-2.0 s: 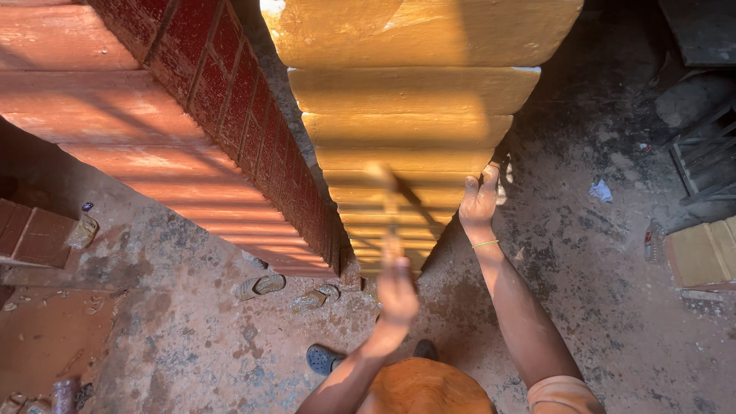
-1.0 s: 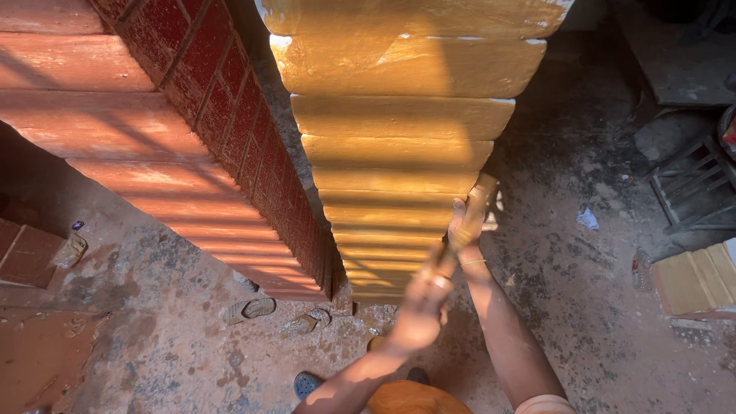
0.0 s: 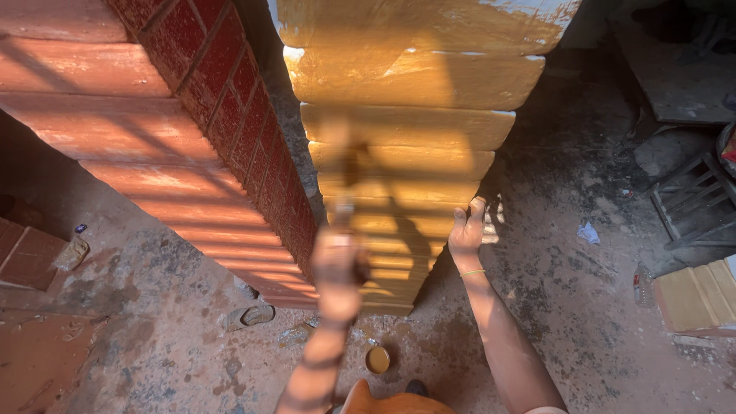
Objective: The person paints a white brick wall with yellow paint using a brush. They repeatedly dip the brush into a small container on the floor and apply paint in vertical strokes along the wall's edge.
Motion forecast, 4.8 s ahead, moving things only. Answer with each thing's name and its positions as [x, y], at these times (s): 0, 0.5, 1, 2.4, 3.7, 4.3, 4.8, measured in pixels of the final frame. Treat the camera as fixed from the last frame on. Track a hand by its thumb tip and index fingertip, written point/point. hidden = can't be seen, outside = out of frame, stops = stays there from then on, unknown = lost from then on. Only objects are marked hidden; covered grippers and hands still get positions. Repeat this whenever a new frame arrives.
wide paintbrush: [340, 178] [448, 210] [426, 228] [444, 231] [404, 245] [391, 270] [424, 204]
left hand: [350, 234]/[356, 229] [425, 262]/[429, 228] [400, 278]/[404, 270] [335, 205]/[333, 182] [347, 208]/[368, 200] [343, 211]/[366, 208] [343, 205]/[365, 204]
right hand: [457, 207]/[465, 198] [459, 209]/[466, 201] [437, 266]/[421, 258] [440, 269]/[442, 248] [418, 276]/[413, 253] [392, 301]/[392, 286] [438, 276]/[441, 234]

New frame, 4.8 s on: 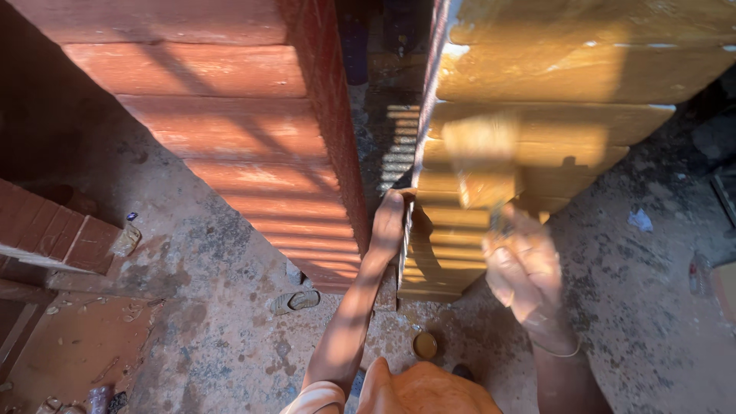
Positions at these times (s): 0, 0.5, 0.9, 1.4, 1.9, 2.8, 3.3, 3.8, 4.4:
wide paintbrush: [490, 193] [437, 286] [497, 221] [455, 281] [612, 210] [570, 215] [461, 279] [469, 199] [438, 237]
left hand: [396, 196]/[416, 195] [400, 199]/[411, 192] [402, 199]/[408, 197] [400, 197]/[400, 196] [399, 196]/[396, 194] [396, 195]/[394, 196] [397, 193]/[396, 193] [402, 193]/[401, 193] [408, 197]/[407, 195]
right hand: [504, 263]/[507, 222] [432, 303]/[436, 289] [506, 275]/[500, 245] [451, 297]/[455, 283] [592, 274]/[616, 242] [553, 276]/[576, 246] [459, 300]/[464, 286] [467, 252]/[474, 228] [441, 273]/[441, 244]

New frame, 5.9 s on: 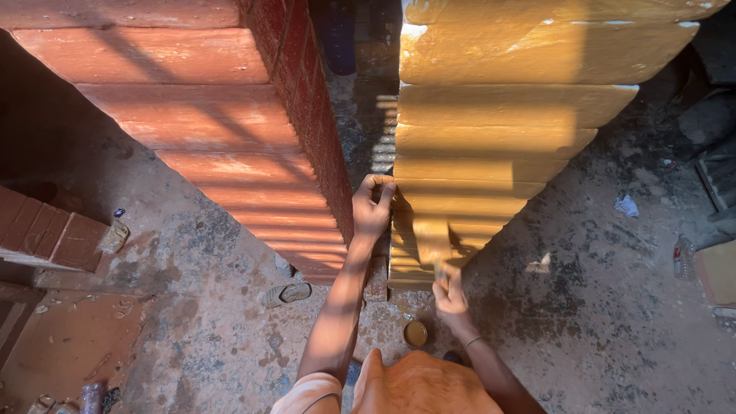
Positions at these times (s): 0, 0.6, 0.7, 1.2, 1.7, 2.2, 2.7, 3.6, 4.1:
wide paintbrush: [435, 253] [561, 171] [523, 189] [510, 236] [507, 224] [531, 210] [469, 266] [470, 256] [561, 196]
left hand: [391, 183]/[392, 182] [381, 181]/[381, 179] [382, 183]/[381, 181] [376, 182]/[370, 181] [367, 182]/[364, 181] stops
right hand: [434, 280]/[441, 262] [551, 243]/[571, 204] [511, 243]/[530, 210] [516, 265]/[512, 254] [507, 253]/[506, 243] [543, 259]/[546, 228] [472, 291]/[474, 288] [471, 284]/[478, 276] [567, 258]/[578, 225]

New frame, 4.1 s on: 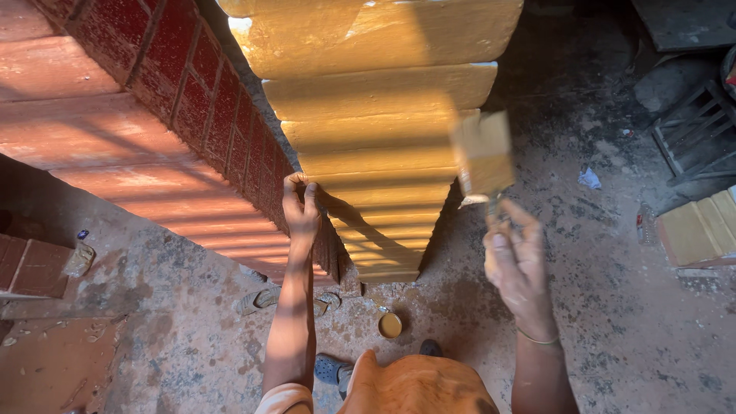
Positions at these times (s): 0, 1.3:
wide paintbrush: [489, 182] [427, 244]
right hand: [500, 241]/[507, 208] [430, 274]/[434, 263]

